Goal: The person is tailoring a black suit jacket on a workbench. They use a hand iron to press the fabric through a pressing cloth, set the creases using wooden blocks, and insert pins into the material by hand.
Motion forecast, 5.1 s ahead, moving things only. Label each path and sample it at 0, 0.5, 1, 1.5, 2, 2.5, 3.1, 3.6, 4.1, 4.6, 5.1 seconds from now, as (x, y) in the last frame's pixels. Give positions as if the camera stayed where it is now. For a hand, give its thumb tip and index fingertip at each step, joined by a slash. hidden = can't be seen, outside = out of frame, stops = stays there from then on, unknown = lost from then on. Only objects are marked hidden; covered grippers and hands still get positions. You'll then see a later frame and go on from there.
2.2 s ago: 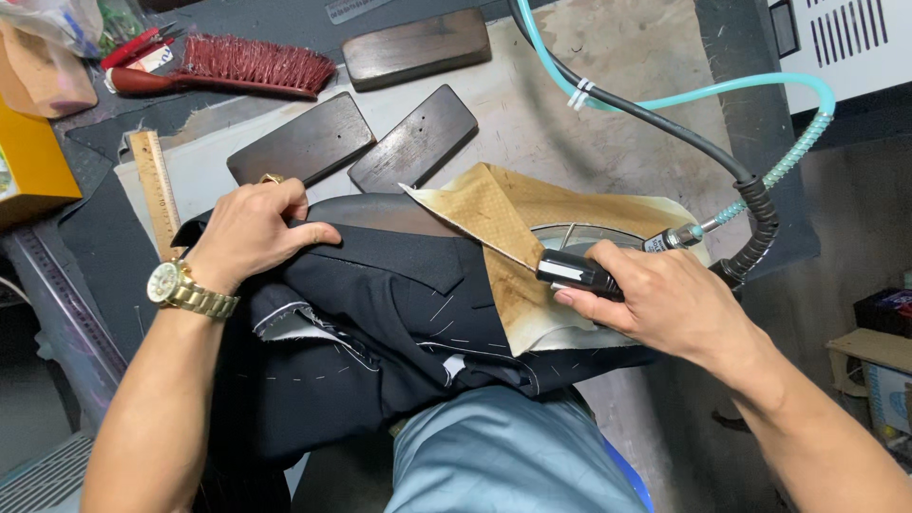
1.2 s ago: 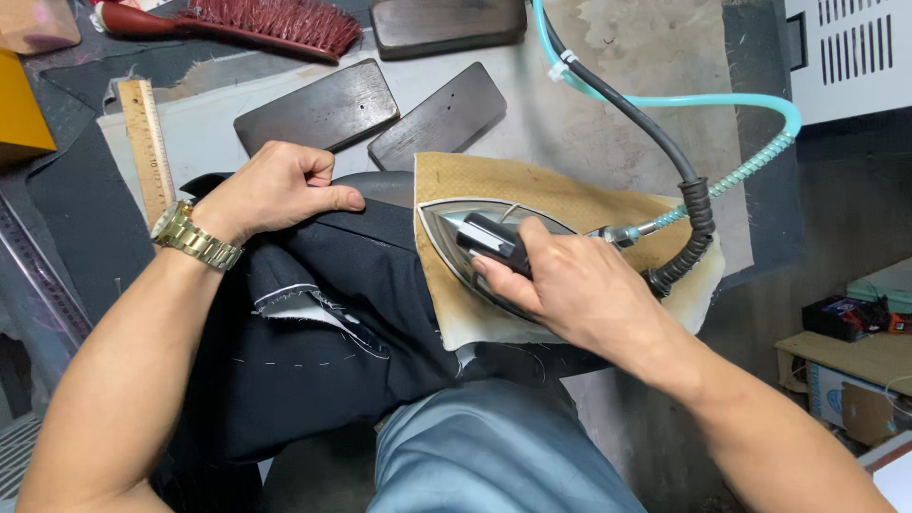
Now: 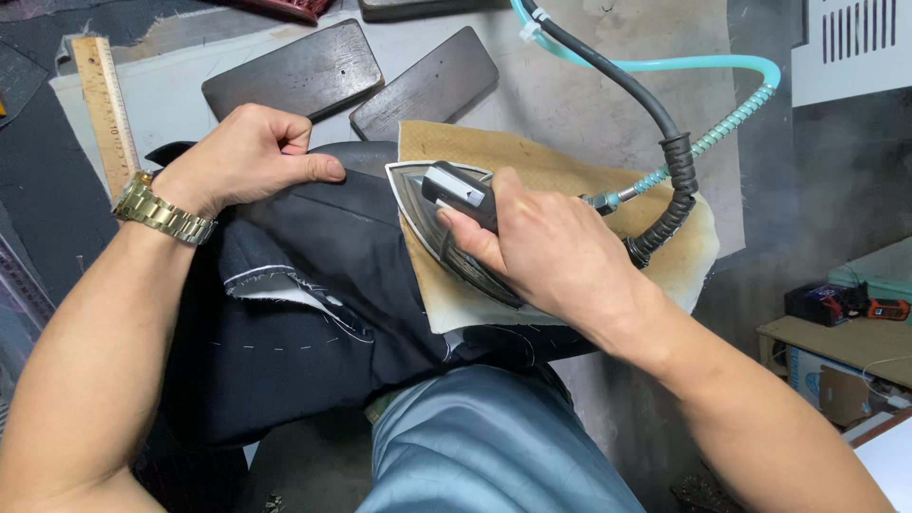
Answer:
steam iron with black handle: (482, 225) (493, 229) (496, 263) (502, 239) (489, 217) (551, 242) (509, 242) (479, 245) (472, 244) (500, 230) (630, 250)
dark wooden block: (292, 78) (292, 78) (292, 78) (292, 78) (292, 78) (292, 78) (292, 78) (292, 78) (297, 81) outside (501, 256)
black suit jacket: (335, 292) (332, 291) (333, 297) (347, 299) (334, 300) (340, 301) (336, 302) (332, 301) (335, 318) stops
left hand: (344, 174)/(274, 162) (344, 172)/(273, 160) (341, 176)/(271, 161) (342, 177)/(270, 156) (341, 177)/(270, 158) (340, 177)/(271, 163) (340, 174)/(272, 161) (339, 177)/(270, 159) (330, 139)/(290, 44) (258, 64)/outside (503, 295)/(529, 253)
right hand: (448, 221)/(515, 220) (463, 224)/(528, 220) (462, 314)/(526, 289) (460, 260)/(518, 242) (455, 217)/(522, 203) (531, 254)/(588, 238) (477, 279)/(535, 256) (436, 283)/(498, 262) (433, 280)/(497, 263) (460, 242)/(527, 228) (636, 234)/(682, 240)

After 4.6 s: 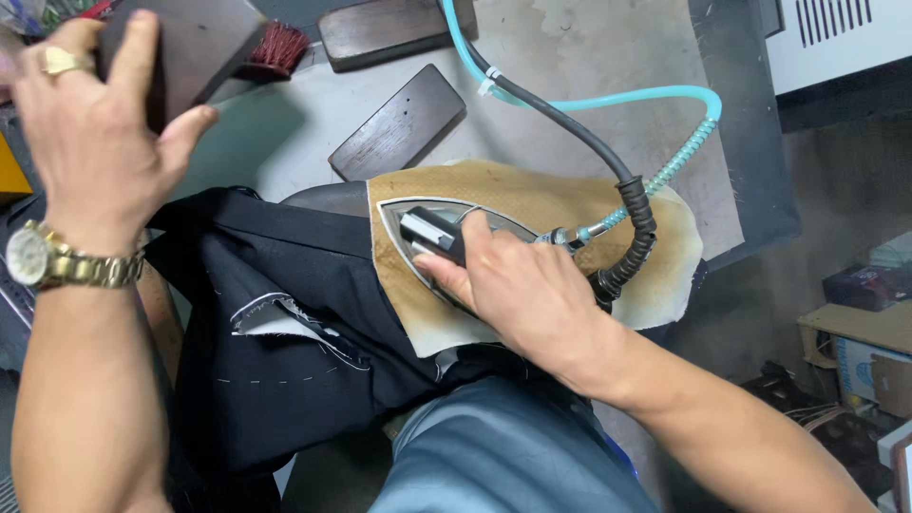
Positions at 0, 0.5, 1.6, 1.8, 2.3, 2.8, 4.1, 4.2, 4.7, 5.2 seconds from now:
steam iron with black handle: (473, 252) (616, 260) (677, 243) (733, 250) (784, 182) (658, 81) stops
dark wooden block: (178, 54) (474, 279) (456, 270) (456, 270) (456, 270) (458, 280) (429, 277) (430, 275) (435, 276) (435, 283)
dark wooden block: (398, 124) (398, 124) (428, 62) (606, 190) (603, 255) (607, 262) (601, 271) stops
left hand: (232, 129)/(169, 31) (475, 316)/(494, 274) (431, 141)/(433, 47) (574, 226)/(620, 131) (594, 294)/(631, 245) (465, 316)/(470, 245) (562, 316)/(572, 265) (567, 316)/(590, 260) (546, 286)/(580, 264) (521, 319)/(531, 255)
right hand: (424, 271)/(487, 251) (597, 247)/(648, 247) (657, 265)/(706, 241) (718, 254)/(750, 229) (792, 145)/(802, 162) (623, 121)/(642, 80) (660, 294)/(680, 227) (646, 298)/(674, 223) (647, 305)/(672, 233) (552, 314)/(564, 258)

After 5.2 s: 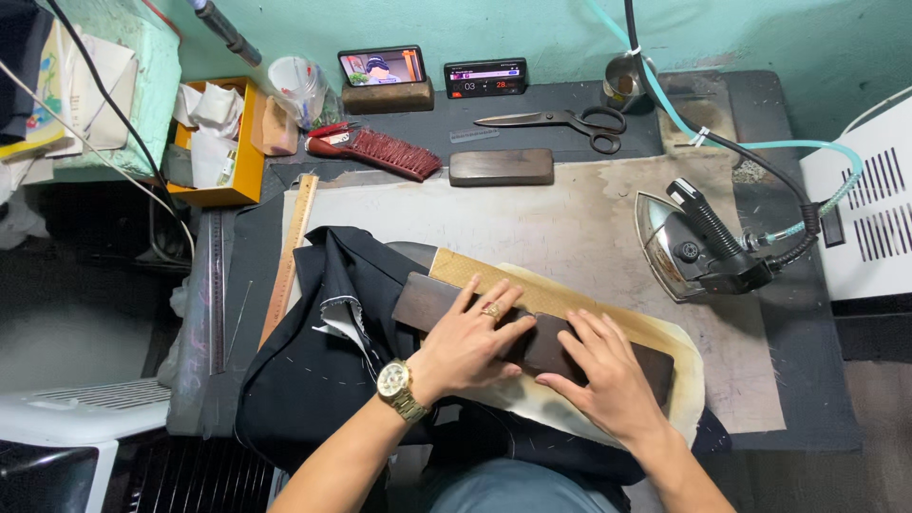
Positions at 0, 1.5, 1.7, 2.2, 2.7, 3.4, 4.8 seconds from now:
steam iron with black handle: (694, 245) (692, 211) stops
left hand: (518, 376)/(537, 322) (523, 346)/(525, 325) (521, 343)/(523, 325) (518, 338)/(524, 323) (513, 339)/(519, 319) (514, 344)/(522, 323) (492, 361)/(520, 321)
right hand: (544, 380)/(564, 335) (688, 187)/(698, 175) (698, 184)/(706, 170) (547, 353)/(553, 327) (553, 318)/(554, 312) (552, 324)/(554, 318) (556, 371)/(567, 330)

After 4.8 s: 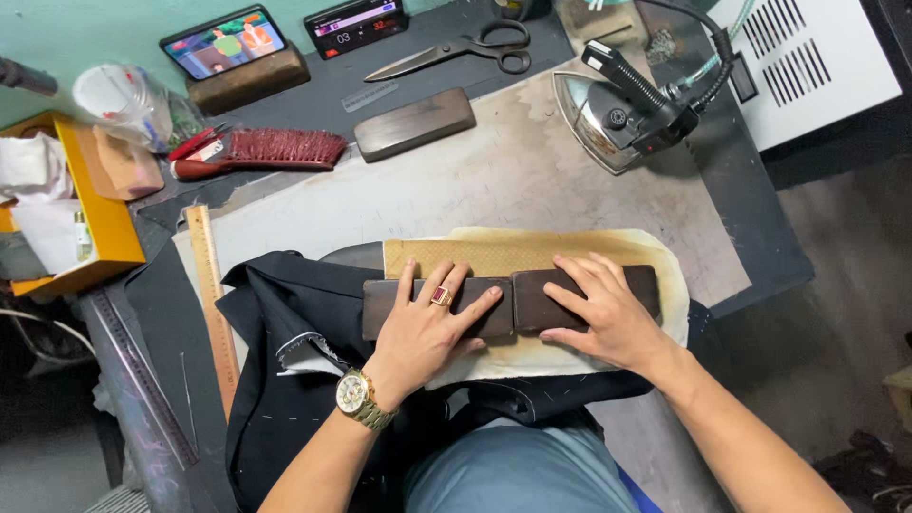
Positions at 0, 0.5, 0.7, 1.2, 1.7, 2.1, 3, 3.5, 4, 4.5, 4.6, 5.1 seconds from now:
dark wooden block: (437, 309) (364, 187) (364, 197) stops
dark wooden block: (586, 299) (585, 300) (583, 299) (489, 303) (477, 301) (425, 251) (532, 308) (436, 280) (609, 300) (505, 286) (473, 285) (523, 321)
left hand: (480, 346)/(494, 296) (412, 215)/(419, 172) (497, 247)/(508, 214) (490, 318)/(517, 298) (487, 337)/(504, 298) (435, 290)/(444, 245) (523, 339)/(549, 301) (442, 323)/(456, 289) (589, 333)/(619, 296) (506, 328)/(523, 292) (477, 323)/(490, 286) (515, 355)/(536, 321)
right hand: (544, 329)/(542, 285) (555, 333)/(550, 286) (614, 326)/(637, 261) (626, 340)/(654, 262) (583, 325)/(602, 271) (582, 319)/(596, 273) (581, 320)/(600, 268) (572, 340)/(606, 269) (615, 344)/(651, 255) (616, 347)/(648, 264) (616, 346)/(647, 264) (593, 352)/(620, 267)

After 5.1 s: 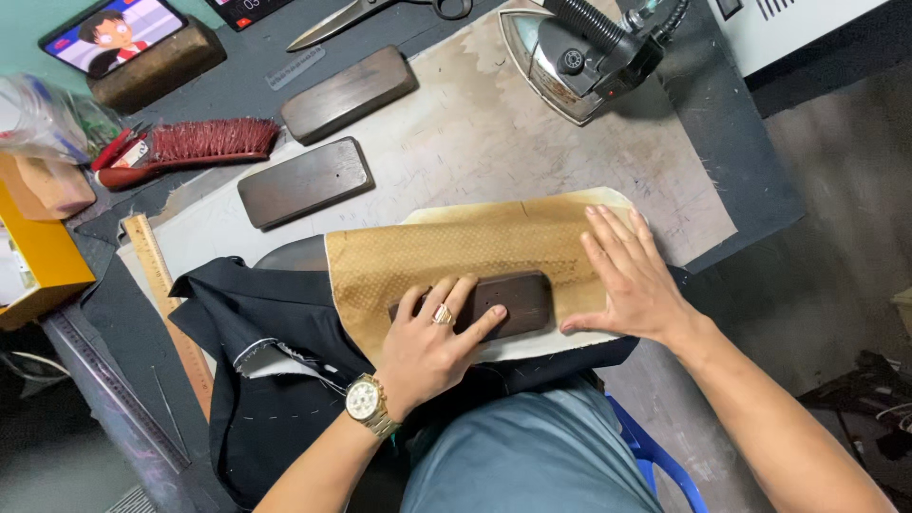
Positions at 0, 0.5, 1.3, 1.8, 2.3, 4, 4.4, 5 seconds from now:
tan pressing cloth: (484, 281) (484, 281) (484, 281) (484, 281) (484, 281) (535, 159) stops
dark wooden block: (475, 309) (367, 303) (363, 243) (427, 292) (559, 272) (282, 148) stops
left hand: (474, 341)/(489, 307) (377, 331)/(387, 305) (392, 286)/(395, 248) (443, 329)/(456, 292) (559, 296)/(592, 267) (275, 376)/(266, 329) unknown
right hand: (561, 326)/(583, 233) (558, 321)/(578, 235) (554, 320)/(580, 237) (556, 323)/(585, 238) (588, 325)/(616, 212) (556, 185)/(554, 181) (590, 199)/(584, 194) (643, 223)/(628, 228)

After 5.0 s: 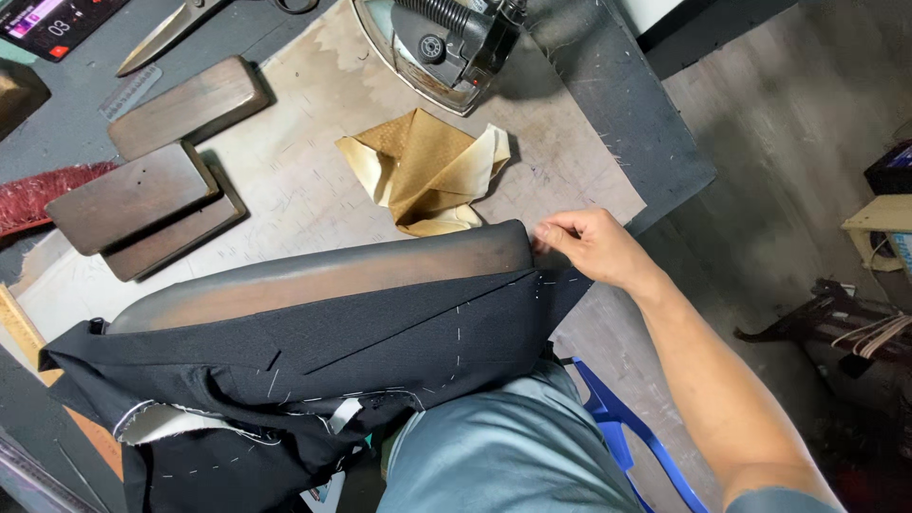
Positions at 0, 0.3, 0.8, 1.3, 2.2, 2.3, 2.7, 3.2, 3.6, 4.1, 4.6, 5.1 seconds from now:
black suit jacket: (285, 392) (302, 383) (315, 375) (301, 376) (289, 380) (305, 374) (302, 381) (288, 376) (287, 376) (271, 387) (283, 396) (291, 392)
left hand: (282, 443)/(284, 316) (148, 368)/(155, 308) (93, 315)/(103, 333) (70, 303)/(59, 348) (220, 361)/(215, 355) (246, 353)/(238, 348) (291, 349)/(287, 341) (409, 300)/(403, 292) (416, 334)/(415, 327) (386, 347)/(392, 340) (405, 359)/(397, 351) (440, 343)/(425, 340)
right hand: (538, 230)/(526, 236) (526, 288)/(530, 283) (506, 331)/(509, 307) (530, 273)/(544, 277) (512, 296)/(513, 292) (475, 330)/(478, 324) (511, 276)/(515, 273) (453, 336)/(457, 330) (526, 292)/(532, 281) (550, 301)/(562, 298) (504, 300)/(504, 295) (488, 292)/(490, 285)

